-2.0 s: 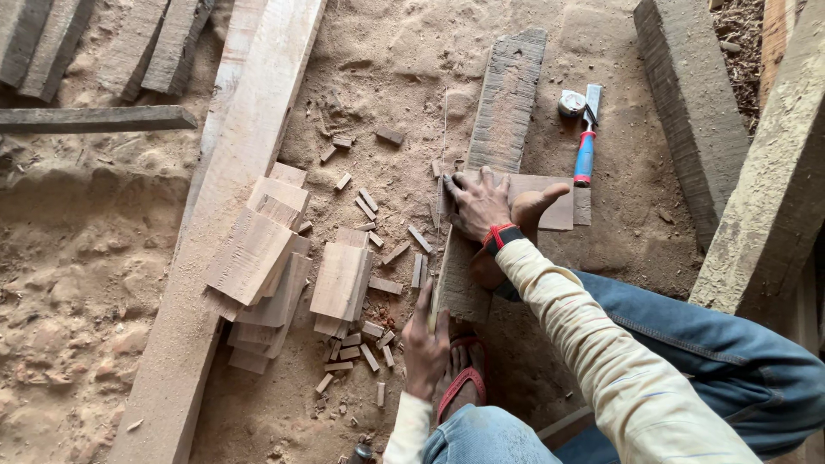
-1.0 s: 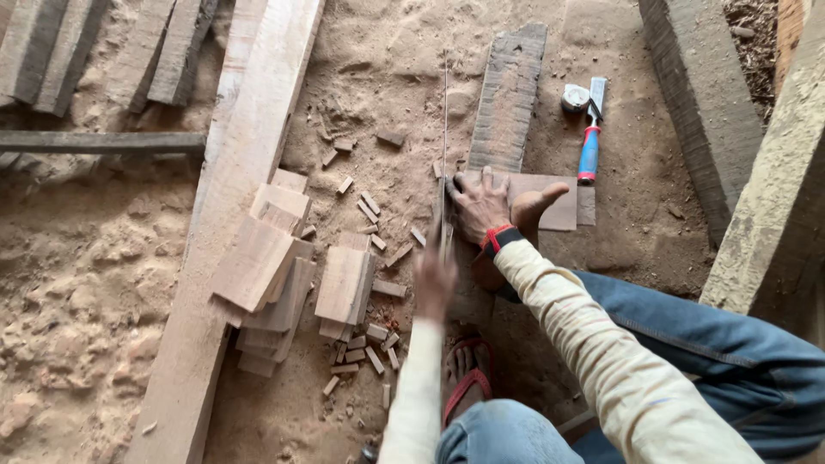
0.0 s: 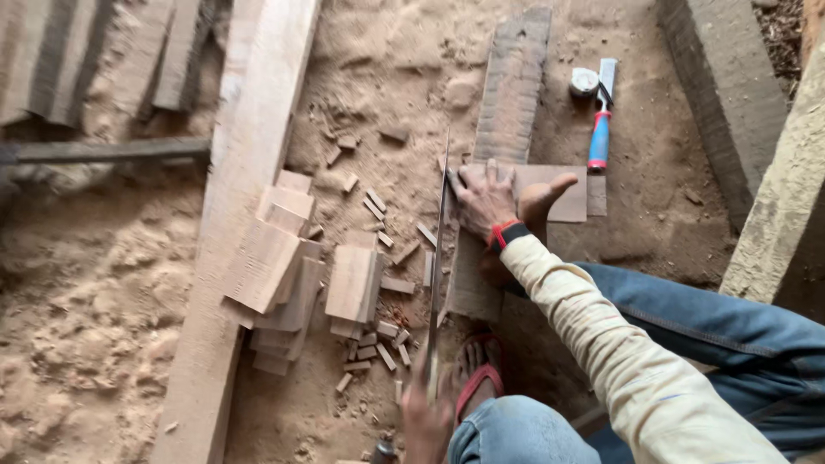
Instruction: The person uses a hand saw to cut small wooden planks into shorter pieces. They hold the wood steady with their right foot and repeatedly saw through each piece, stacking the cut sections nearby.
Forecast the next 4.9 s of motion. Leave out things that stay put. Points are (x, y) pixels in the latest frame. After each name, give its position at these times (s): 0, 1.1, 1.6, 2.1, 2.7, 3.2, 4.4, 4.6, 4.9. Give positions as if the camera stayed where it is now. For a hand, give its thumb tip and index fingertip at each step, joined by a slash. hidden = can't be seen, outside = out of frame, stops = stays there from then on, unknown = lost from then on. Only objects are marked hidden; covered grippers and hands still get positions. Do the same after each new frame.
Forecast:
hand saw with cream handle: (437, 264) (446, 169) (445, 170) (435, 270) (432, 296) (438, 240) (459, 166) (460, 137) (446, 261)
longer wooden plank with notched ends: (532, 192) (533, 194) (531, 192) (530, 193) (531, 193) (529, 192) (543, 159) stops
left hand: (446, 364)/(426, 335) (449, 262)/(435, 235) (448, 256)/(434, 231) (441, 368)/(430, 337) (443, 383)/(427, 360) (447, 333)/(428, 299) (466, 248)/(451, 220) (467, 230)/(449, 193) (454, 376)/(436, 346)
right hand: (458, 212)/(452, 169) (464, 196)/(451, 163) (463, 195)/(452, 164) (463, 201)/(453, 169) (460, 204)/(454, 169) (460, 204)/(454, 167) (478, 161)/(457, 134) (473, 168)/(463, 136) (468, 165)/(462, 136)

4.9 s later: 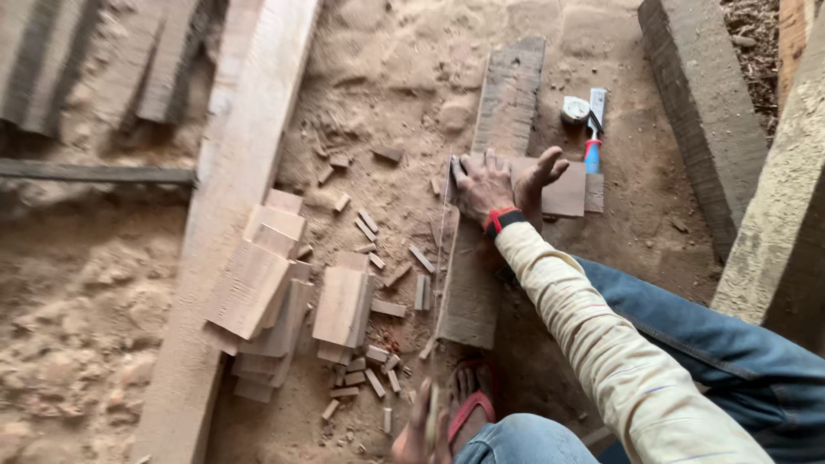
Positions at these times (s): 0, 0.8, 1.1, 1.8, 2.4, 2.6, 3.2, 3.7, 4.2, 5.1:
hand saw with cream handle: (437, 284) (444, 229) (441, 221) (434, 251) (443, 194) (430, 297) (430, 277) (443, 195) (438, 218) (437, 223)
left hand: (444, 403)/(426, 372) (451, 310)/(434, 279) (444, 310)/(428, 276) (443, 336)/(422, 302) (448, 278)/(435, 245) (418, 397)/(427, 362) (434, 383)/(414, 353) (450, 252)/(434, 220) (446, 276)/(428, 244) (443, 307)/(429, 275)

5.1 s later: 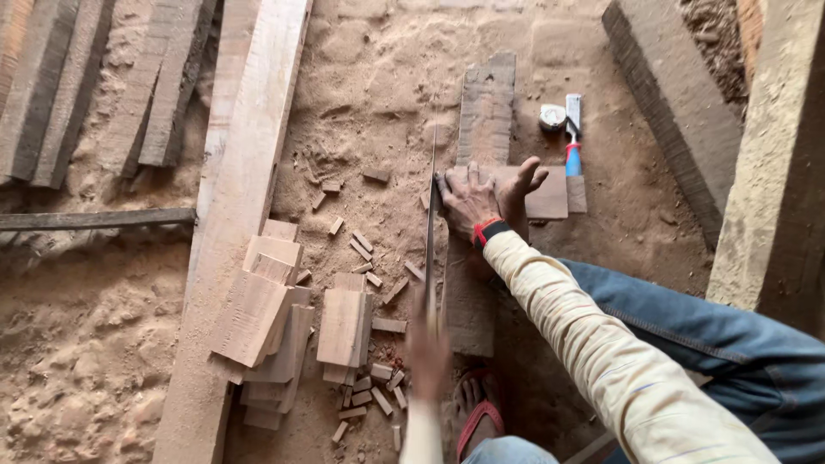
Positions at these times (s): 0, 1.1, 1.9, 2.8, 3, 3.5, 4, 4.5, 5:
hand saw with cream handle: (431, 238) (432, 215) (436, 258) (442, 189) (440, 301) (440, 189) (436, 203) (440, 284) (441, 301)
left hand: (443, 320)/(427, 290) (446, 280)/(428, 243) (448, 350)/(432, 319) (452, 260)/(436, 228) (451, 420)/(431, 383) (448, 266)/(435, 236) (455, 283)/(438, 246) (450, 409)/(433, 375) (454, 419)/(432, 387)

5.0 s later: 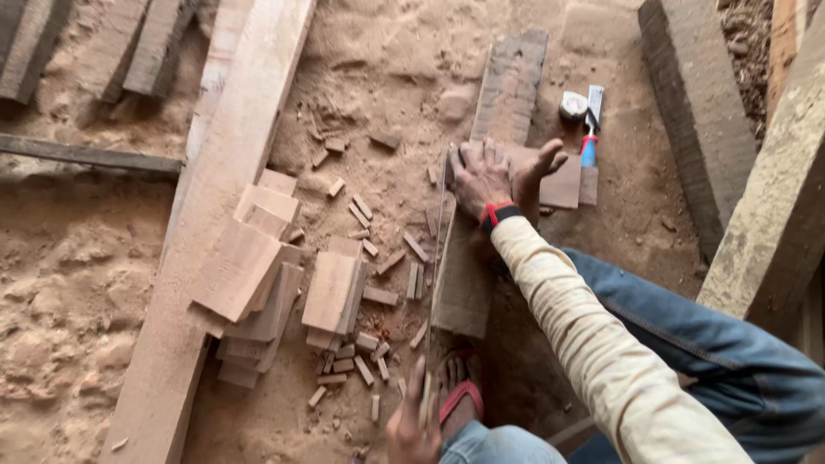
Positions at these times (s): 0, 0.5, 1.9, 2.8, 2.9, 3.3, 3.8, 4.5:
hand saw with cream handle: (436, 277) (382, 318) (397, 304) stops
longer wooden plank with notched ends: (527, 177) (528, 177) (414, 268) (316, 296) stops
shorter wooden plank with tenon ends: hidden hidden outside outside outside outside (355, 333) (503, 161)
left hand: (433, 394)/(417, 361) (392, 390)/(376, 359) (412, 319)/(391, 320) (296, 413)/(289, 396) (282, 454)/(262, 437) outside (401, 289)/(318, 273) (402, 397)/(351, 375)
right hand: (451, 186)/(452, 148) (457, 180)/(450, 147) (451, 296)/(422, 278) (481, 247)/(480, 224) (483, 247)/(483, 225) (475, 251)/(475, 230) (400, 323)/(386, 269) (506, 136)/(482, 118)

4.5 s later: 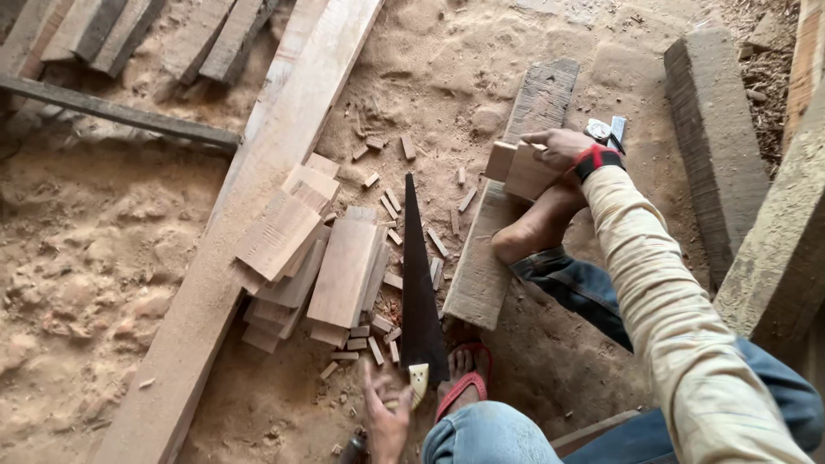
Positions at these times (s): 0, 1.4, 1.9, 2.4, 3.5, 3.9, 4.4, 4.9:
hand saw with cream handle: (418, 296) (431, 306) (471, 240) (471, 214) (478, 186) (490, 186) (498, 177) (472, 169)
shorter wooden plank with tenon ends: (531, 170) (537, 194) stops
left hand: (408, 389)/(361, 362) (402, 378)/(388, 358) (430, 339)/(420, 315) (443, 331)/(428, 303) (441, 333)/(428, 305) (447, 330)/(432, 300) (455, 316)/(442, 285) (477, 277)/(466, 249)
right hand: (536, 153)/(514, 135) (487, 215)/(493, 170) (476, 210)/(485, 161) (471, 210)/(487, 165) (483, 173)/(483, 147) (482, 191)/(478, 169) (480, 218)/(477, 173) (490, 210)/(482, 177)

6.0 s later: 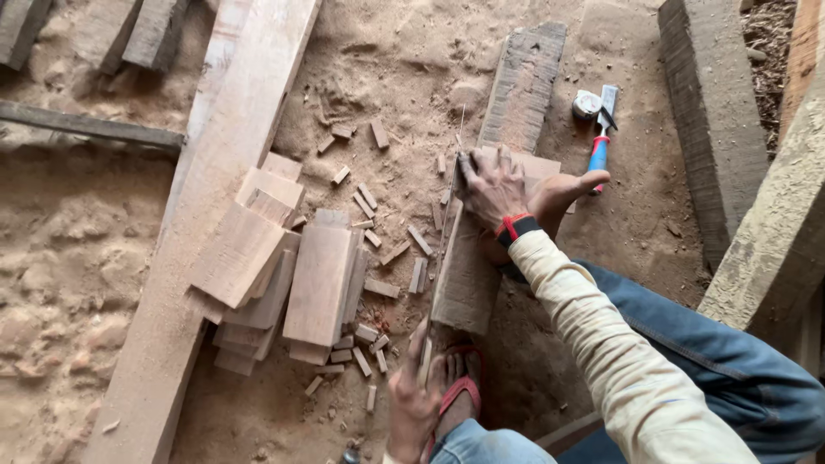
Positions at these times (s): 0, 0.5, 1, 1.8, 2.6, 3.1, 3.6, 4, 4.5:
hand saw with cream handle: (442, 251) (444, 239) (446, 212) (426, 265) (436, 268) (431, 256) (454, 150) (428, 251) (424, 268)
left hand: (439, 344)/(426, 310) (436, 354)/(419, 320) (442, 316)/(427, 281) (425, 380)/(404, 349) (426, 371)/(409, 339) (432, 354)/(415, 322) (449, 232)/(438, 193) (427, 359)/(409, 326) (424, 381)/(417, 348)
right hand: (456, 197)/(463, 153) (456, 202)/(468, 149) (450, 204)/(465, 148) (452, 201)/(463, 145) (460, 180)/(462, 148) (462, 185)/(462, 151) (465, 177)/(457, 141) (459, 180)/(457, 169) (458, 183)/(456, 147)

